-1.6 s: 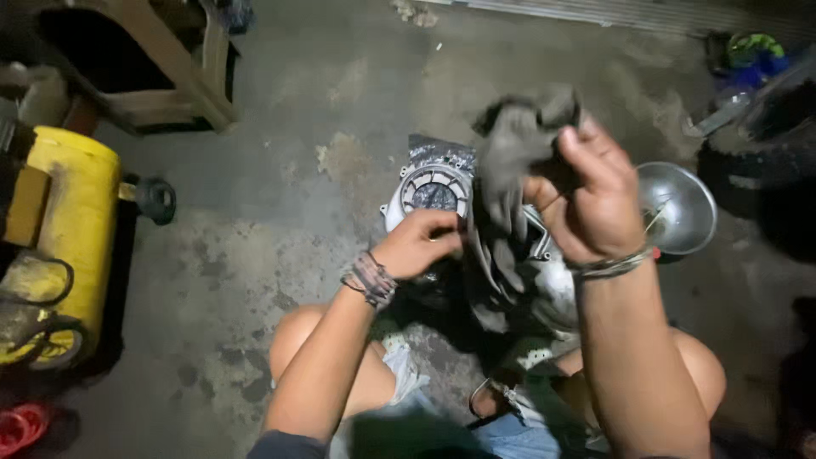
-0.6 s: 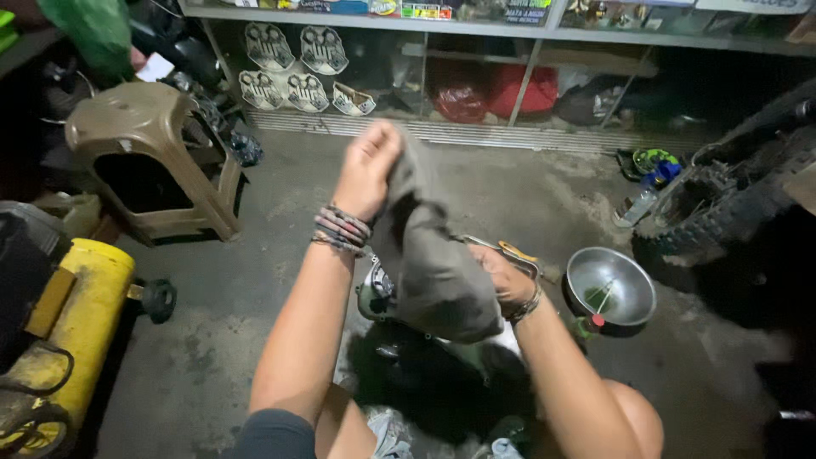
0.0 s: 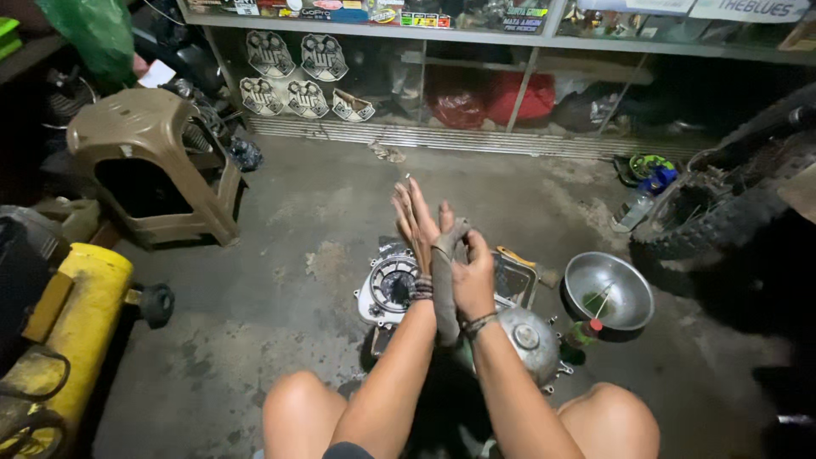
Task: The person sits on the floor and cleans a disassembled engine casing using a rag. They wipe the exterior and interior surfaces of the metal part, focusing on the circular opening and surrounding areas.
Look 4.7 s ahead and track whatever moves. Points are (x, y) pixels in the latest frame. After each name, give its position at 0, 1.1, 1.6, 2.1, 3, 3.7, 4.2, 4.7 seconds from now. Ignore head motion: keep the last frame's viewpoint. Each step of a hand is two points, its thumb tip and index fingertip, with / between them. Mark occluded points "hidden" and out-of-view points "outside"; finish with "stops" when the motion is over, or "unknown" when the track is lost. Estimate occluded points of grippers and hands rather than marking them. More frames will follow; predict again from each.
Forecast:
grey cloth rag: (445, 280) (438, 241) (466, 229) (444, 248) (439, 248) (468, 238) (542, 242) (442, 316)
silver metal engine casing: (453, 312) (453, 312) (453, 312) (453, 312) (453, 312) (453, 312) (453, 312) (469, 320)
left hand: (453, 211)/(417, 181) (467, 252)/(451, 212) (473, 278)/(466, 250) (418, 214)/(442, 194) (444, 218)/(460, 227) (439, 199)/(436, 212) (446, 198)/(444, 194) (371, 284)/(367, 295)
right hand: (439, 255)/(459, 230) (431, 218)/(438, 214) (472, 198)/(480, 202) (453, 212)/(448, 216) (453, 236)/(448, 237) (488, 266)/(476, 245) (522, 262)/(510, 250) (421, 317)/(424, 315)

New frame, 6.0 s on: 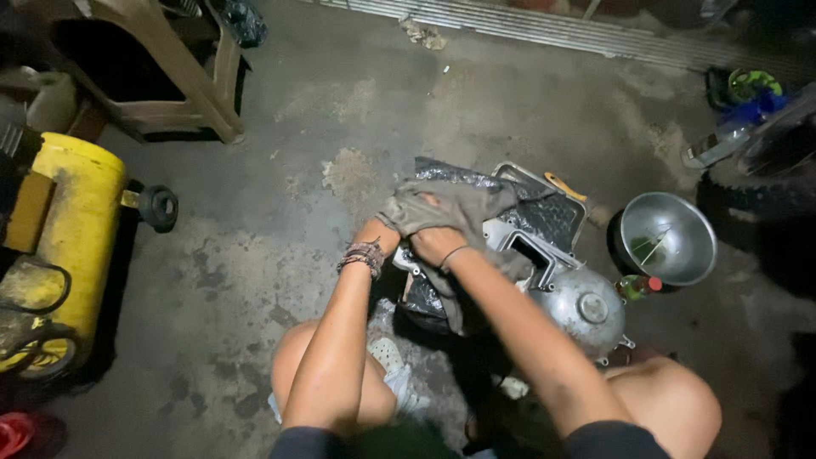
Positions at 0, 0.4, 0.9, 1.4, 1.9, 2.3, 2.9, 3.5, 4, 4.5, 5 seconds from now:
grey cloth rag: (453, 217) (450, 229) (467, 228) (465, 239) (484, 260) (469, 265) (457, 264) (448, 244) (472, 246) (477, 262) (469, 257)
silver metal engine casing: (513, 268) (514, 268) (515, 260) (514, 262) (512, 264) (514, 267) (516, 260) stops
right hand: (412, 231)/(412, 223) (446, 221)/(460, 211) (440, 218)/(455, 232) (463, 218)/(470, 228) (467, 303)/(474, 296) (462, 243)/(497, 231) (448, 202)/(468, 207) (442, 194)/(453, 197) (489, 180)/(480, 181) (456, 196)/(472, 203) (455, 206)/(465, 199)

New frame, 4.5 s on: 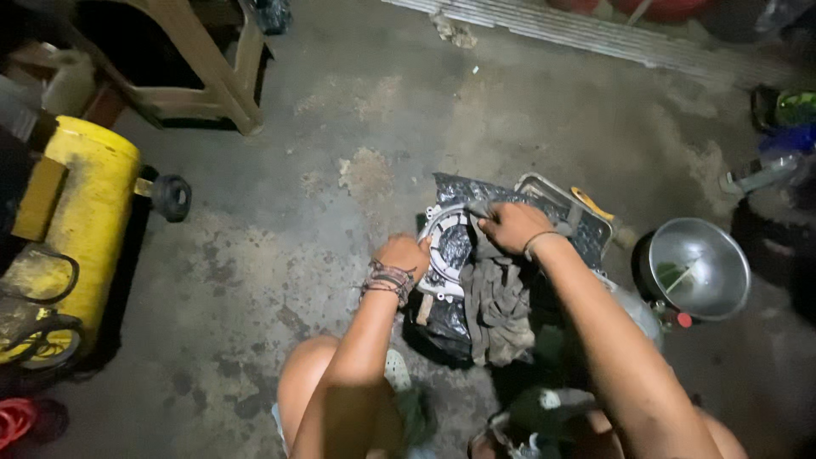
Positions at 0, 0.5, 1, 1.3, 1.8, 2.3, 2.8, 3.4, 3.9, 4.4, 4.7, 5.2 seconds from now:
grey cloth rag: (497, 291) (488, 283) (511, 299) (502, 306) (498, 303) (492, 315) (582, 287) (522, 297) (519, 297) (520, 303) (533, 304) (516, 175)
silver metal engine casing: (535, 278) (538, 285) (537, 288) (531, 288) (534, 290) (538, 288) (527, 281) (514, 282) (525, 282) (523, 280) (527, 278) (526, 318)
left hand: (426, 238)/(410, 248) (425, 238)/(410, 250) (426, 236)/(407, 248) (426, 235)/(409, 246) (426, 235)/(410, 249) (425, 238)/(409, 247) (426, 235)/(409, 244) (425, 239)/(408, 247) (425, 238)/(411, 250) (428, 240)/(416, 248) (464, 220)/(432, 234) (500, 258)/(469, 250)
right hand: (480, 219)/(496, 227) (477, 228)/(489, 221) (480, 335)/(482, 324) (515, 262)/(516, 252) (509, 264)/(511, 257) (453, 322)/(446, 307) (569, 276)/(595, 272) (534, 235)/(539, 232) (501, 211)/(509, 216) (504, 222)/(510, 216) (524, 204)/(527, 200) (520, 196)/(516, 187)

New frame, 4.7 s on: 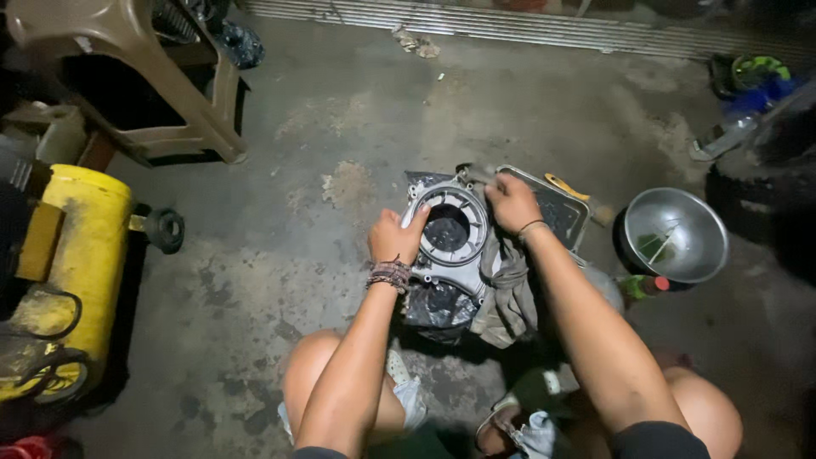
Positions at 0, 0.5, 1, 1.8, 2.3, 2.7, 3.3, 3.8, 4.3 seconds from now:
grey cloth rag: (506, 280) (459, 155) (473, 236) (491, 202) (525, 226) (549, 200) (518, 227) (538, 253) (521, 241)
silver metal engine casing: (491, 252) (487, 285) (478, 292) (495, 294) (507, 295) stops
left hand: (424, 206)/(400, 224) (456, 233)/(427, 229) (447, 227)/(417, 229) (435, 235)/(409, 242) stops
right hand: (484, 187)/(488, 184) (464, 174)/(462, 167) (452, 164)/(462, 172) (529, 97)/(520, 126) (534, 210)/(524, 228) (568, 197)/(567, 202) (520, 215)/(517, 241) (544, 248)/(546, 263) (521, 226)/(526, 230)

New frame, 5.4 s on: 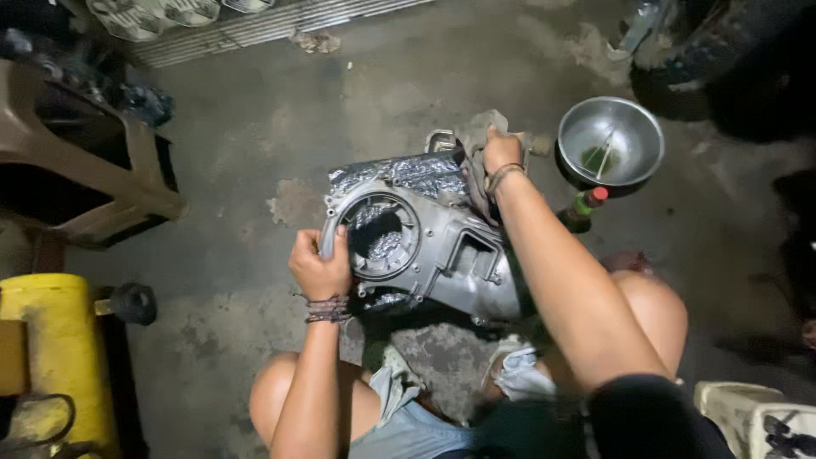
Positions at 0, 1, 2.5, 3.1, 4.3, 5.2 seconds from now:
grey cloth rag: (479, 153) (451, 182) (370, 211) (568, 199) (458, 244) (473, 166)
silver metal engine casing: (431, 252) (424, 253) (427, 224) (412, 224) (412, 214) (407, 213)
left hand: (342, 232)/(324, 245) (304, 243)/(295, 250) (329, 263)/(305, 250) (321, 254)/(299, 256) (310, 250)/(300, 241) (362, 227)/(329, 223)
right hand: (481, 136)/(475, 145) (431, 197)/(461, 202) (352, 232)/(342, 226) (657, 234)/(623, 183) (471, 248)/(457, 219) (465, 194)/(457, 171)

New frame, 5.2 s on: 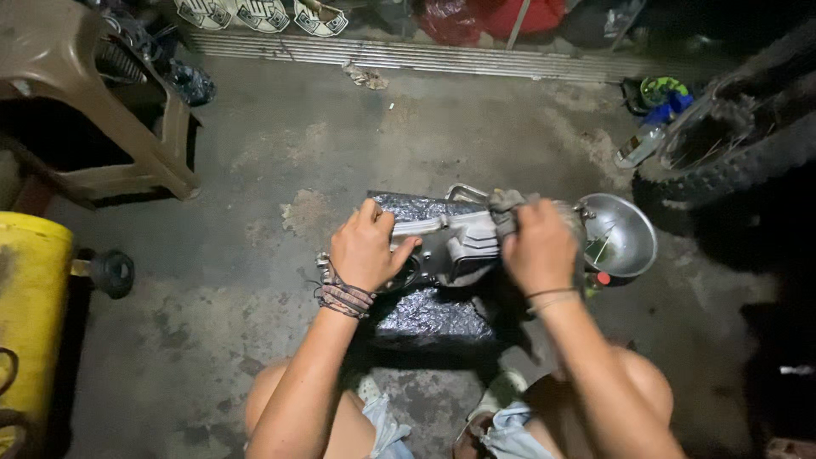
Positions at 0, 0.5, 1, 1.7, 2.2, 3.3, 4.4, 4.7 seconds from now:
grey cloth rag: (523, 217) (480, 242) (569, 250) (539, 233) (560, 241) (539, 247) (486, 236) (478, 234)
right hand: (508, 239)/(508, 217) (470, 265)/(468, 248) (579, 266)/(583, 257) (534, 251)/(538, 242) (570, 240)/(574, 212) (485, 264)/(488, 234) (479, 251)/(469, 227) (472, 238)/(470, 216)

